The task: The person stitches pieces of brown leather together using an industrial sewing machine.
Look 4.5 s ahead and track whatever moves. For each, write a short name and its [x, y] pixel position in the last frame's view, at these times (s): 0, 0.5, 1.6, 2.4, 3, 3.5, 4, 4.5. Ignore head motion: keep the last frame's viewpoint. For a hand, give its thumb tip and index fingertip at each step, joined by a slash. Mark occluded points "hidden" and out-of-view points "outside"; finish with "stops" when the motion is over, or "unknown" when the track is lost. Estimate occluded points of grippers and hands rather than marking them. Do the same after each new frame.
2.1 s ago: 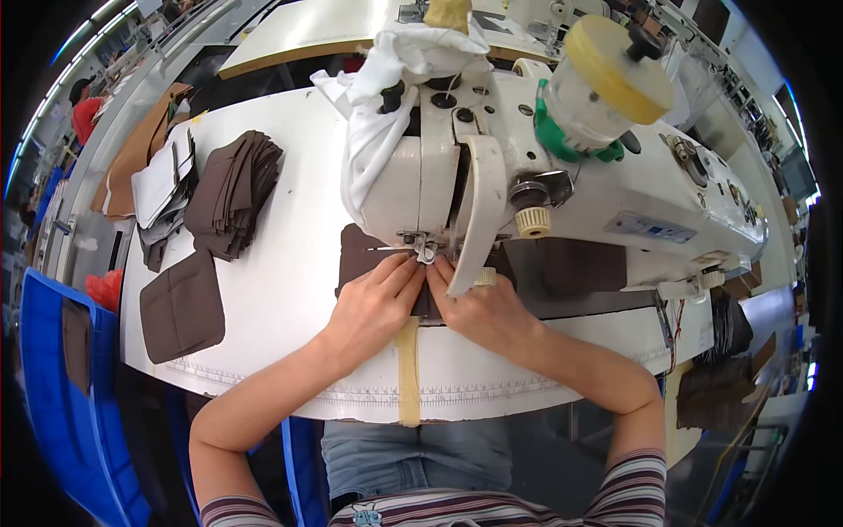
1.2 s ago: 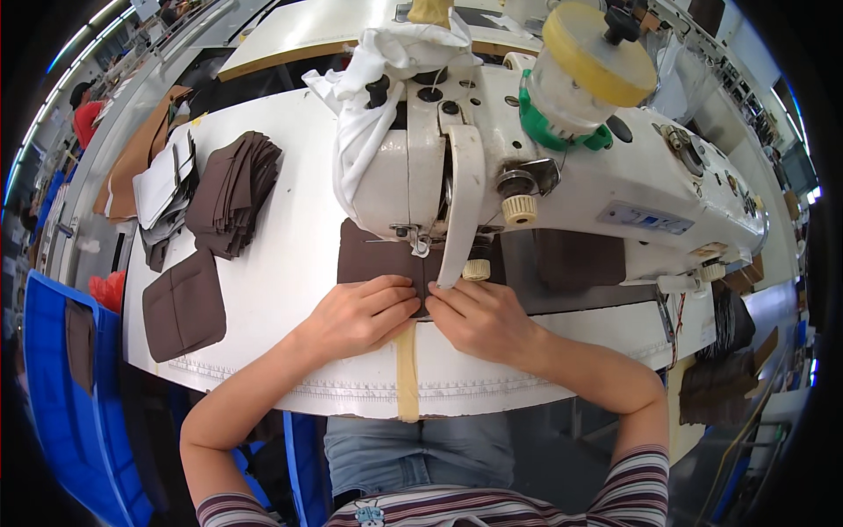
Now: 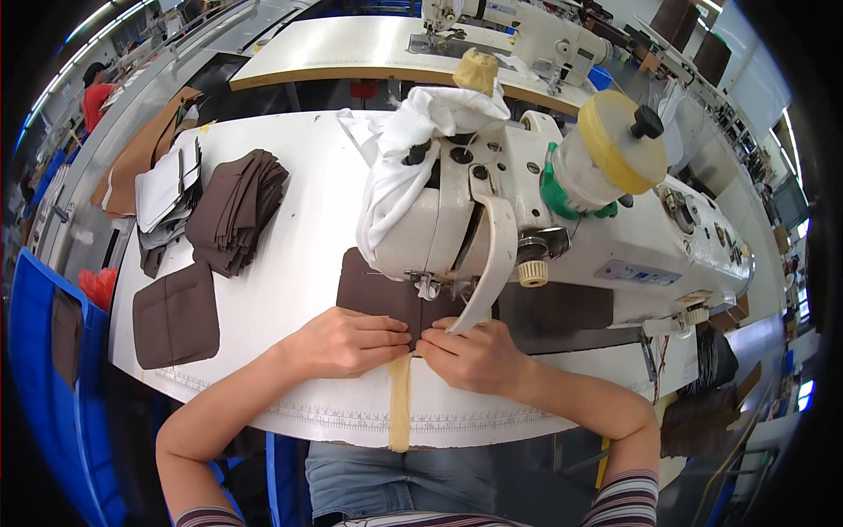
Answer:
brown leather panel with center seam: [420, 306] [415, 295] [381, 260] [245, 270] [178, 316] stops
brown leather piece with tab: hidden hidden hidden hidden [236, 193] [269, 258] [340, 351] [344, 372]
brown leather piece with slit: hidden hidden hidden [574, 301] [486, 383] [482, 384] [471, 365] [472, 370]
left hand: [383, 354]/[402, 343] [383, 333]/[403, 319] [364, 285]/[379, 274] [219, 214]/[216, 216] [234, 216]/[231, 201] [287, 271]/[291, 260] [351, 299]/[332, 255] [361, 337]/[353, 320]
right hand: [432, 353]/[430, 345] [436, 326]/[431, 322] [500, 348]/[497, 334] [584, 311]/[577, 293] [487, 416]/[489, 410] [488, 341]/[491, 312] [467, 354]/[454, 332] [475, 349]/[456, 329]

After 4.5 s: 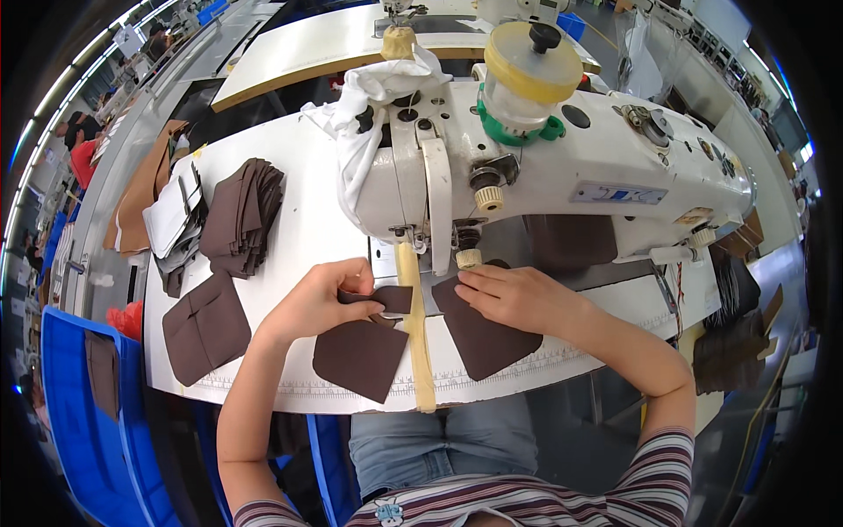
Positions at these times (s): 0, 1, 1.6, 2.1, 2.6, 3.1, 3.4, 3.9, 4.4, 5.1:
brown leather piece with tab: [364, 345] [378, 329] [379, 328] [384, 313] stops
brown leather piece with slit: [486, 324] [471, 312] [464, 306] stops
left hand: [374, 309]/[364, 294] [406, 293]/[407, 275] [394, 305]/[407, 282] [401, 284]/[409, 269] [404, 282]/[416, 262] [401, 283]/[409, 265] [403, 280]/[410, 262] [399, 275]/[403, 267] [399, 284]/[409, 271] [397, 288]/[416, 268]
right hand: [486, 302]/[464, 286] [467, 288]/[455, 271] [449, 280]/[435, 262] [450, 282]/[451, 278] [451, 286]/[444, 276] [452, 281]/[438, 265] [449, 280]/[440, 267] [449, 282]/[451, 283] [448, 282]/[448, 282] [450, 279]/[439, 273]

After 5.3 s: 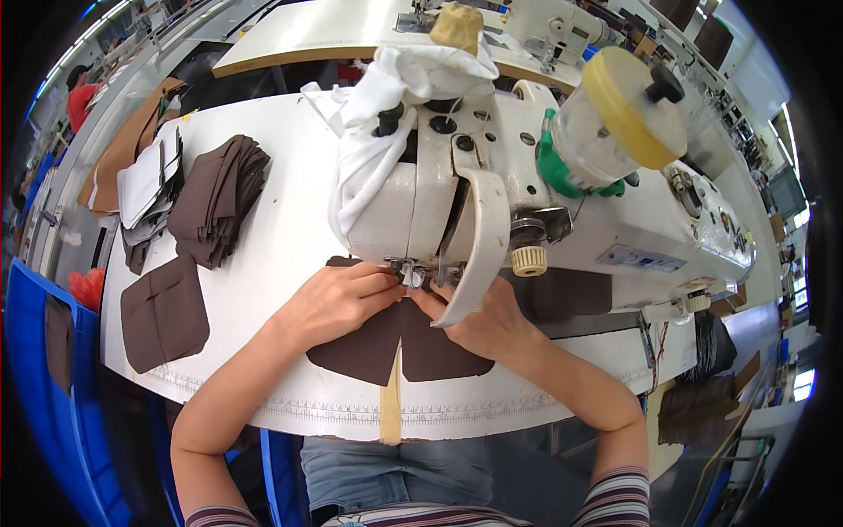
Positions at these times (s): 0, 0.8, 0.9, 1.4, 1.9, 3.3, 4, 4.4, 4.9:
brown leather piece with tab: [357, 327] [348, 311] [344, 306] [345, 297] [356, 302] [365, 295] [367, 293] [365, 284] [364, 283]
brown leather piece with slit: [449, 325] [449, 307] stops
small flat gray object: hidden hidden hidden hidden hidden hidden hidden [783, 199] [661, 320]
left hand: [378, 301]/[399, 284] [355, 268]/[371, 259] [350, 273]/[354, 256] [351, 240]/[361, 212] [355, 339]/[379, 306] [379, 319]/[396, 288] [383, 342]/[404, 312] [383, 322]/[410, 287] [382, 311]/[407, 283]
right hand: [433, 301]/[423, 292] [435, 337]/[422, 309] [427, 334]/[413, 305] [430, 331]/[421, 308] [433, 319]/[422, 292] [433, 333]/[422, 317] [431, 352]/[426, 338] [772, 182]/[782, 183] [654, 344]/[663, 336]

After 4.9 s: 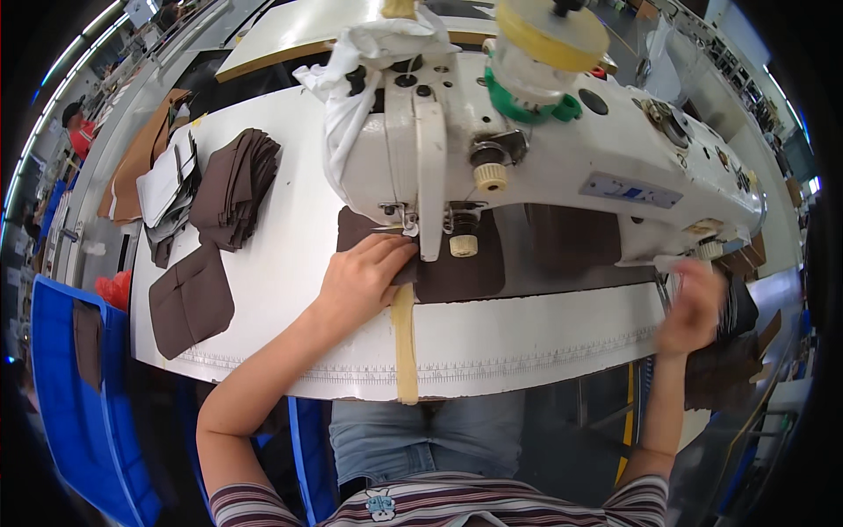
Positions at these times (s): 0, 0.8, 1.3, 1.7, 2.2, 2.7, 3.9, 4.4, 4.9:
left hand: [395, 275]/[416, 245] [402, 269]/[411, 250] [406, 292]/[415, 260] [400, 291]/[418, 257] [402, 281]/[419, 252] [394, 272]/[407, 247] [390, 274]/[399, 247] [398, 305]/[408, 290] [398, 305]/[410, 290]
right hand: [668, 290]/[676, 281] [449, 302]/[438, 281] [450, 307]/[446, 300] [445, 308]/[441, 297] [442, 288]/[444, 275] [439, 288]/[428, 273] [444, 295]/[431, 276] [442, 306]/[440, 297] [441, 304]/[437, 295]

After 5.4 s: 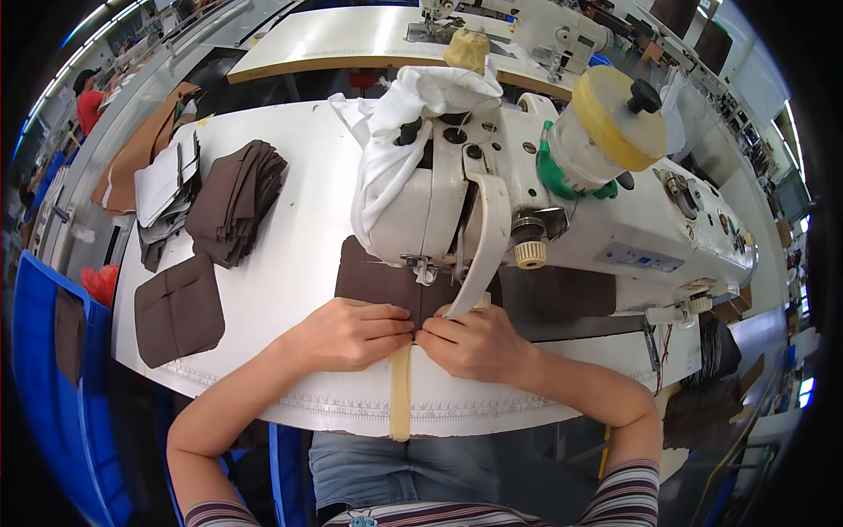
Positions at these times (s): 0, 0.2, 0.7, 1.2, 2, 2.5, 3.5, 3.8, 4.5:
brown leather piece with tab: [377, 289] [377, 283] [374, 265] [365, 240] hidden hidden [117, 315] [122, 323] [122, 323]
brown leather piece with slit: [461, 292] [462, 291] [463, 298] [465, 284] [468, 260] [474, 263] [184, 284] [189, 307] [189, 307]
brown leather piece with slit: hidden hidden hidden hidden hidden hidden [567, 285] [560, 313] [469, 382]
left hand: [388, 341]/[406, 334] [387, 339]/[405, 328] [390, 313]/[408, 301] [388, 288]/[406, 279] [367, 270]/[388, 269] [366, 277]/[379, 269] [122, 274]/[122, 276] [139, 274]/[124, 260] [238, 207]/[239, 180]
right hand: [436, 342]/[437, 340] [439, 337]/[437, 334] [439, 315]/[435, 311] [434, 294]/[431, 285] [449, 329]/[437, 311] [540, 308]/[545, 291] [581, 273]/[580, 254] [584, 316]/[576, 295] [480, 337]/[475, 319]

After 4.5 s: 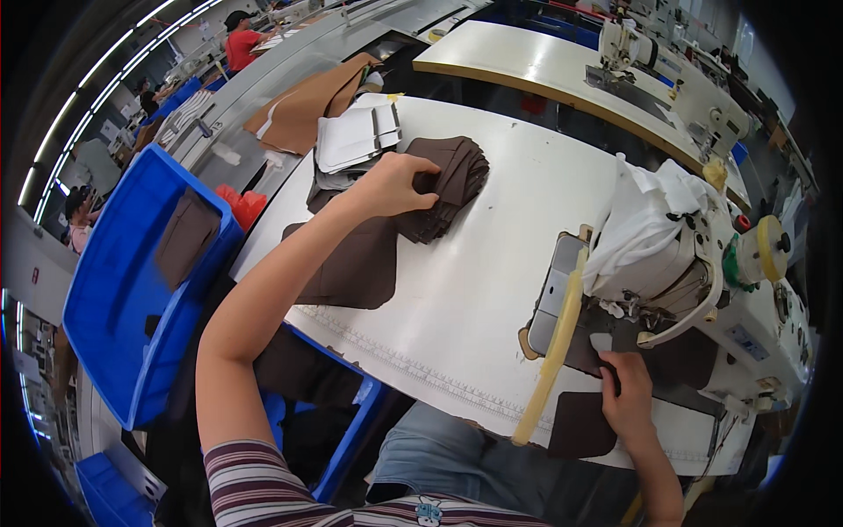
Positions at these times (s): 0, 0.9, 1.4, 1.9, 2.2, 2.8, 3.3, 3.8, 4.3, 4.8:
brown leather piece with tab: [296, 250] [296, 259] [295, 263] [296, 260] [276, 294] [489, 404] [505, 418] [505, 427] [510, 432] [511, 432]
brown leather piece with slit: [360, 266] [360, 266] [361, 260] [363, 260] [370, 280] [525, 429] [541, 437] [545, 441] stops
brown leather piece with white-backed tab: [432, 174] [408, 122] [488, 322] stops
brown leather piece with slit: [586, 411] [584, 404] [598, 393] stops
metal thread snips: [714, 437] [714, 437] [714, 437] [718, 420] [721, 428] [565, 400] [549, 403] [548, 410] stops
left hand: [432, 192]/[435, 167] [412, 120]/[421, 107] [333, 270]/[324, 241] [332, 257]/[322, 236] [332, 280]/[324, 267] [525, 395]/[540, 386] [531, 399]/[541, 365] [525, 403]/[529, 375] [527, 409]/[530, 384] [532, 409]/[531, 379]
right hand: [601, 376]/[604, 360] [606, 386]/[597, 355] [708, 415]/[720, 401] [712, 424]/[723, 416] [718, 442]/[726, 427] [530, 417]/[543, 392] [549, 408]/[540, 415] [541, 418]/[539, 420] [542, 422]/[546, 427] [544, 420]/[540, 407]

